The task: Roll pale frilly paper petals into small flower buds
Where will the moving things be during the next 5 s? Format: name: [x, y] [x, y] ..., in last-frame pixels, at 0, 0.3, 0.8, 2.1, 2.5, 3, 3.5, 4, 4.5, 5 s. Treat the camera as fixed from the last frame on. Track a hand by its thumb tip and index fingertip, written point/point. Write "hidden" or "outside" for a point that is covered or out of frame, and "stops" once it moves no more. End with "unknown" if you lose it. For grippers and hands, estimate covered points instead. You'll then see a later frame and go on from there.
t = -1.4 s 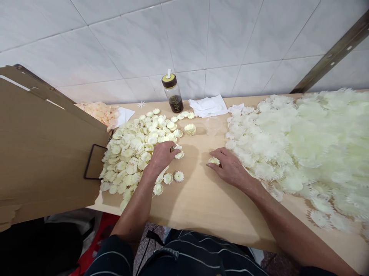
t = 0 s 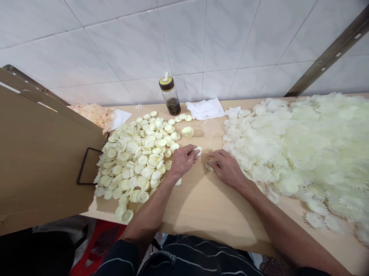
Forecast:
pale frilly paper petal: [198, 151] [206, 154] [207, 158] [198, 151] [198, 153] [195, 150] [197, 152] stops
clear plastic piece: [212, 130] [212, 130] [212, 130] [212, 130] [210, 129] [209, 143] [207, 147] [206, 149] stops
left hand: [200, 150]/[199, 152] [206, 150]/[207, 155] [205, 153]/[205, 162] [194, 146]/[194, 152] [194, 145]/[195, 153] [194, 146]/[196, 151] [195, 147]/[197, 153] [197, 147]/[199, 155] stops
right hand: [211, 161]/[208, 155] [208, 159]/[207, 146] [206, 158]/[203, 157] [208, 137]/[224, 117] [202, 136]/[210, 119] [207, 148]/[204, 130] [210, 152]/[202, 141] [210, 153]/[200, 145] stops

